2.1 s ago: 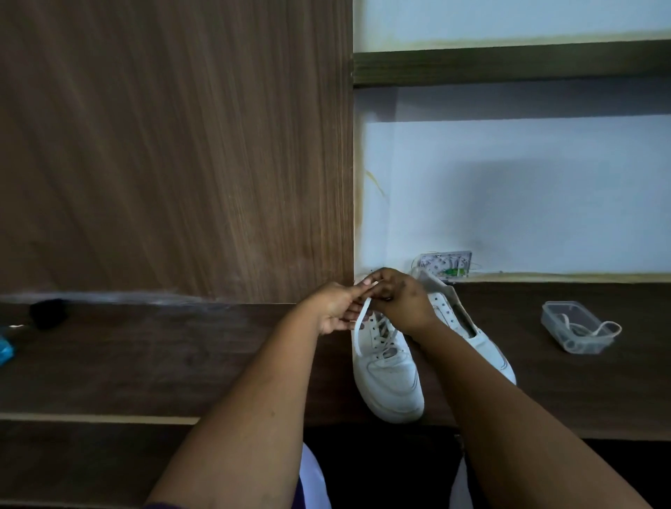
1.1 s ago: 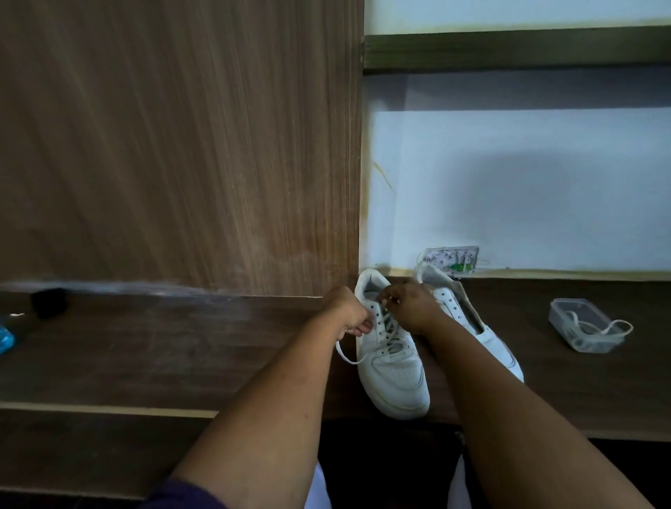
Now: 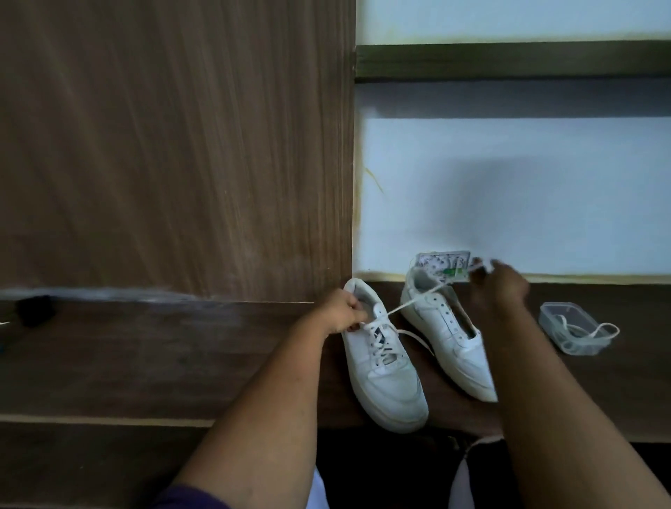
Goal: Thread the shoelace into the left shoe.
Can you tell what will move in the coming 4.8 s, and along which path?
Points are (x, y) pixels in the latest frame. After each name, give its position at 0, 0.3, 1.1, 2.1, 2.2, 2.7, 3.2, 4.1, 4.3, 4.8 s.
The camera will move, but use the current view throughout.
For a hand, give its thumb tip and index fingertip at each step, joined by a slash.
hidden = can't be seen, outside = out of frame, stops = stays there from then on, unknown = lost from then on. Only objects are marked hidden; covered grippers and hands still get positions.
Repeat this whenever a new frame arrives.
white shoelace: (393, 315) (396, 314) (400, 337) (374, 347) (370, 346) (382, 343) stops
left hand: (364, 318)/(365, 319) (365, 306)/(369, 320) (382, 323)/(384, 308) (373, 264)/(379, 281) (362, 276)/(362, 291) (376, 303)/(385, 304) (385, 316)/(379, 304) (387, 314)/(379, 304) (383, 321)/(384, 309) (383, 310)/(387, 298)
right hand: (471, 259)/(479, 254) (540, 261)/(530, 257) (412, 267)/(407, 262) (397, 275)/(392, 258) (388, 302)/(381, 293) (390, 312)/(398, 304) (395, 315)/(407, 299) (396, 321)/(404, 301) (398, 322)/(405, 305) (398, 321)/(399, 319)

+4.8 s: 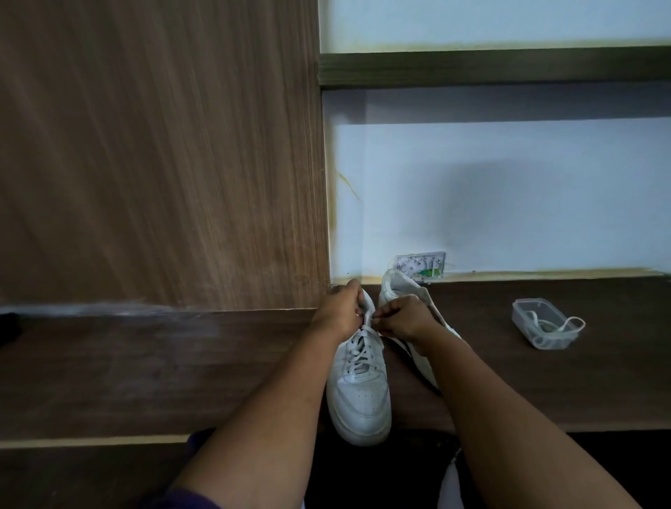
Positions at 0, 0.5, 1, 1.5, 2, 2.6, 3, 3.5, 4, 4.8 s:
white shoelace: (361, 344) (364, 335) (365, 336) (362, 349) (390, 330) (382, 328) (367, 345) (361, 345) (359, 344) (326, 314)
left hand: (358, 314)/(362, 302) (359, 303)/(360, 307) (359, 310)/(364, 317) (362, 319)/(363, 307) (386, 312)/(380, 317) (340, 304)/(325, 303) (352, 318)/(343, 318) (346, 318)/(345, 322) (340, 329)/(341, 325) (199, 246)/(195, 253)
right hand: (373, 325)/(374, 322) (401, 308)/(401, 310) (436, 279)/(453, 268) (366, 327)/(369, 323) (391, 285)/(391, 281) (420, 262)/(413, 267) (366, 308)/(359, 307) (357, 321)/(350, 319) (356, 322)/(349, 326) (372, 302)/(375, 304)

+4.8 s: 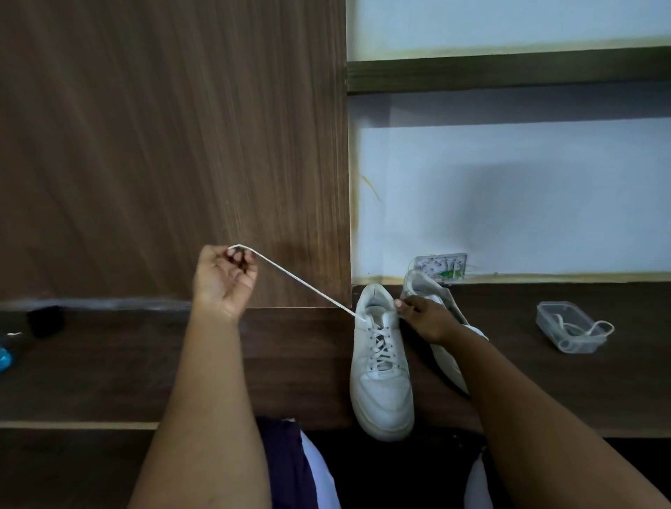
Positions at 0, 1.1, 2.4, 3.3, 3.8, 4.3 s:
white shoelace: (351, 313) (389, 345) (384, 326) (386, 321) (382, 332) (380, 348)
left hand: (234, 246)/(230, 252) (386, 344)/(383, 361) (381, 302)/(384, 296) (376, 296)/(377, 309) (383, 307)/(384, 316) (363, 348)/(366, 361)
right hand: (395, 302)/(398, 305) (390, 318)/(378, 326) (397, 293)/(397, 293) (430, 282)/(423, 302) (387, 313)/(396, 327) (393, 319)/(388, 325)

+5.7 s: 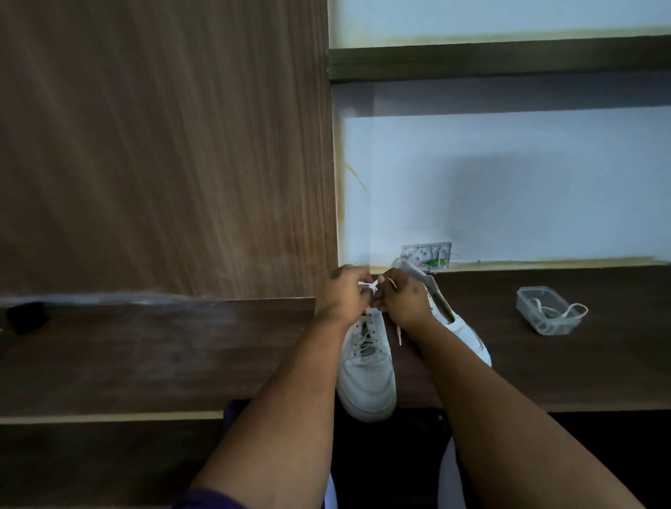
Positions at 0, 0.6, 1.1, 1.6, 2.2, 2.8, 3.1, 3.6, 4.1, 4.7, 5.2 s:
left hand: (368, 288)/(373, 282) (359, 298)/(363, 293) (355, 300)/(352, 300) (343, 293)/(354, 303) (350, 298)/(357, 297) (356, 305)/(361, 300) (354, 300)/(360, 295) (354, 303)/(357, 304) (352, 302)/(354, 301) (350, 303)/(354, 298) (360, 302)/(361, 302)
right hand: (382, 277)/(379, 284) (366, 290)/(370, 288) (392, 312)/(394, 309) (383, 307)/(387, 308) (383, 290)/(385, 287) (378, 297)/(381, 303) (382, 293)/(373, 293) (377, 296)/(375, 297) (380, 293)/(374, 297) (372, 299)/(368, 298) (364, 302)/(365, 301)

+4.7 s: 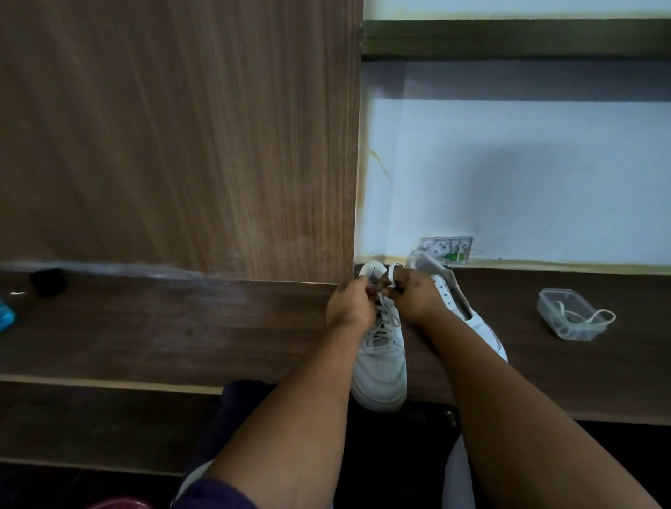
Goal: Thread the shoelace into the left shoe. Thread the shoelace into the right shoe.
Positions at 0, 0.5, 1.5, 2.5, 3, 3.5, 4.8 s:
white sneaker with laces: (380, 345) (380, 345) (380, 345) (380, 345) (380, 345) (379, 344) (389, 317)
left hand: (365, 292)/(370, 288) (376, 292)/(377, 292) (370, 292)/(368, 292) (377, 284)/(379, 292) (376, 291)/(373, 290) (377, 292)/(356, 303) (528, 312)/(509, 289)
right hand: (388, 290)/(384, 288) (380, 292)/(381, 292) (379, 280)/(388, 276) (383, 291)/(392, 297) (392, 302)/(395, 306) (373, 320)/(397, 327) (618, 313)/(613, 295)

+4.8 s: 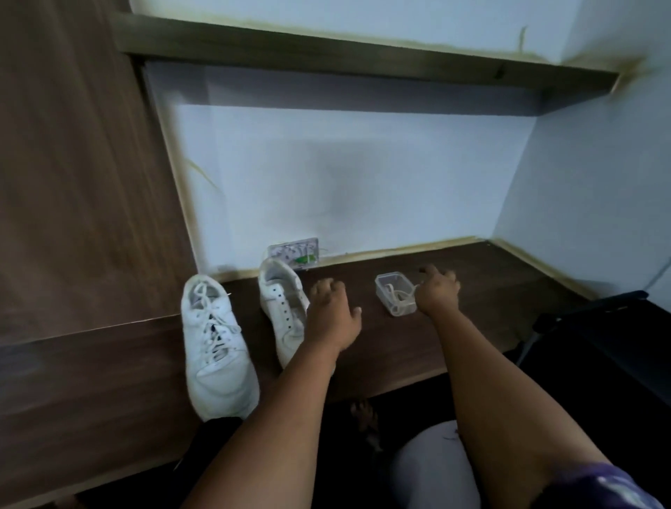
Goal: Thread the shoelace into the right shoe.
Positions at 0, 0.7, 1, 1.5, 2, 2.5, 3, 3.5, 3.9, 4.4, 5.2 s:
white shoelace: (402, 295) (363, 255) (314, 231) (237, 262) (276, 274) (258, 292) (157, 404) (162, 401) (166, 400) (168, 398) (176, 396)
left hand: (357, 304)/(342, 285) (365, 263)/(341, 246) (294, 239)/(307, 244) (118, 249)/(119, 260) (285, 260)/(285, 283) (196, 281)/(194, 293) (311, 284)/(309, 296) (303, 308)/(295, 311) (292, 303)/(287, 303) (298, 312)/(298, 311) (307, 315)/(291, 321)
right hand: (424, 287)/(421, 272) (355, 211)/(352, 202) (324, 220)/(323, 225) (354, 262)/(364, 283) (277, 265)/(280, 283) (331, 281)/(338, 296) (306, 292)/(306, 295) (315, 307)/(317, 302) (304, 308)/(317, 314) (313, 313)/(316, 318) (307, 317)/(312, 322)

